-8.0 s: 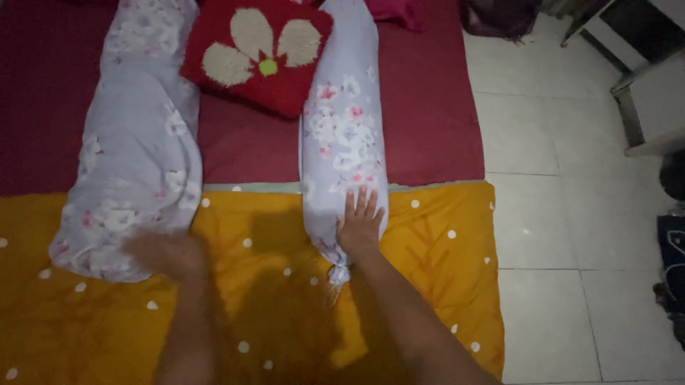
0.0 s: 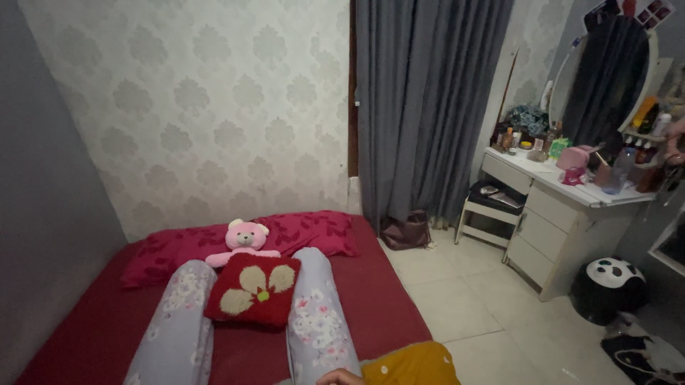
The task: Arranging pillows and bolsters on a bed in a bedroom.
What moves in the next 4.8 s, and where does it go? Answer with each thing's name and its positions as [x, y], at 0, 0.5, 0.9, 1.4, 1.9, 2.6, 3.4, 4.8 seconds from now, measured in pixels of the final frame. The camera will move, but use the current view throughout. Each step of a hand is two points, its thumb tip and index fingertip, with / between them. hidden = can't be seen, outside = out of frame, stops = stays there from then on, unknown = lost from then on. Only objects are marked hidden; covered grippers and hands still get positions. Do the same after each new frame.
right hand: [329, 384]/[323, 381] outside outside [348, 375]/[344, 369] [349, 372]/[345, 368] [348, 368]/[342, 361] [336, 380]/[333, 374] outside/[338, 374]

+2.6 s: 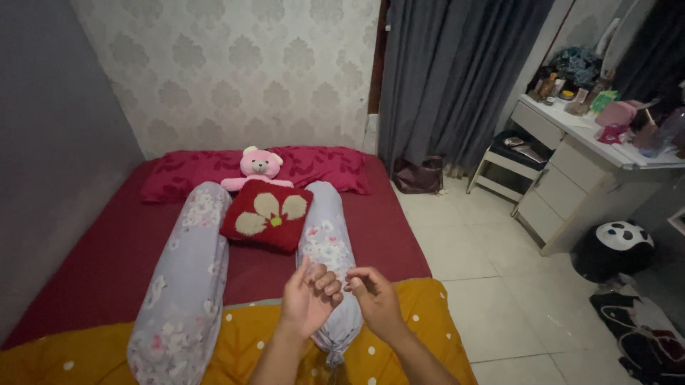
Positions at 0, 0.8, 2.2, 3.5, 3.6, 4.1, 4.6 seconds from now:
left hand: [305, 258]/[312, 281] [310, 262]/[308, 288] [319, 265]/[323, 285] [325, 273]/[330, 292] [324, 272]/[327, 295] [322, 275]/[328, 294] [356, 299]/[365, 299]
right hand: [355, 280]/[350, 275] [344, 287]/[342, 282] [351, 291]/[347, 282] [346, 304]/[344, 278] [347, 302]/[344, 278] [361, 290]/[347, 282] [354, 291]/[346, 272]

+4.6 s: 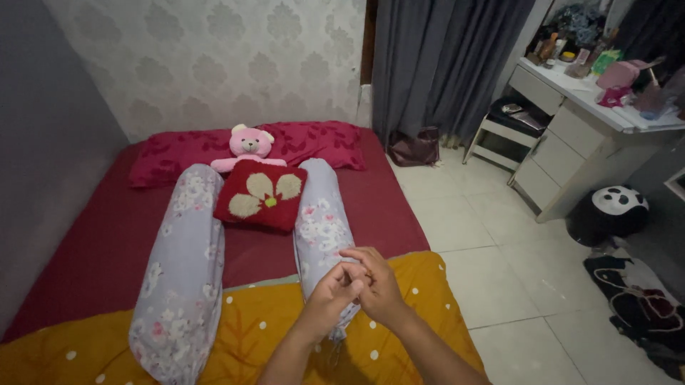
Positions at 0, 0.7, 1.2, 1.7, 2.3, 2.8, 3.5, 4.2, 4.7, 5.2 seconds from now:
left hand: [356, 278]/[364, 277] [352, 275]/[364, 271] [348, 277]/[364, 272] [348, 275]/[359, 278] [350, 276]/[349, 256] [348, 272]/[349, 257] [335, 269]/[333, 274] [351, 275]/[350, 266] [342, 275]/[348, 269] [354, 286]/[355, 277]
right hand: [354, 271]/[344, 252] [353, 274]/[348, 255] [356, 270]/[343, 262] [350, 276]/[343, 258] [339, 302]/[332, 267] [343, 305]/[335, 276] [341, 326]/[331, 303] [332, 326]/[331, 315] [340, 320]/[338, 316] [368, 279]/[372, 293]

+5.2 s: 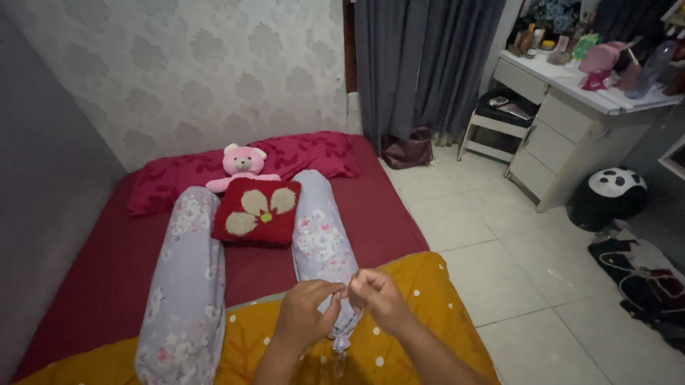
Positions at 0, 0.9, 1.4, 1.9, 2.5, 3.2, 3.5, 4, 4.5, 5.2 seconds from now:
left hand: [338, 294]/[338, 285] [338, 298]/[343, 291] [337, 300]/[342, 293] [339, 314]/[340, 310] [344, 326]/[346, 321] [335, 289]/[330, 307] [338, 291]/[336, 305] [340, 290]/[341, 299] [334, 290]/[340, 291] [318, 291]/[322, 307]
right hand: [353, 286]/[358, 300] [363, 270]/[372, 287] [358, 276]/[369, 289] [348, 285]/[369, 295] [336, 298]/[358, 308] [376, 254]/[381, 279] [384, 253]/[385, 280] [383, 256]/[383, 283] [364, 269]/[367, 288] [361, 268]/[359, 283]

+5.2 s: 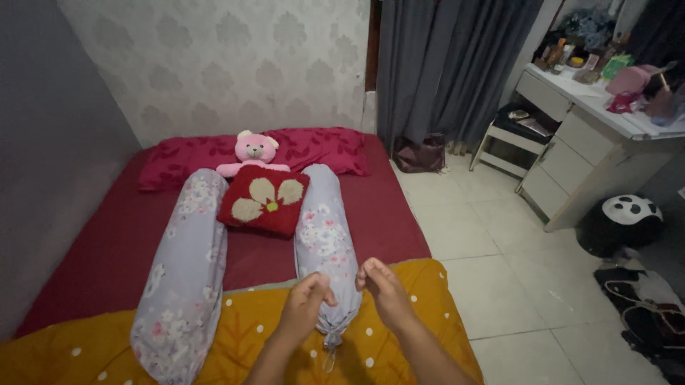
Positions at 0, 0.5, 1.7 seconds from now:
left hand: [326, 281]/[328, 298] [274, 343]/[274, 339] outside
right hand: [370, 263]/[367, 278] [390, 308]/[383, 298] outside

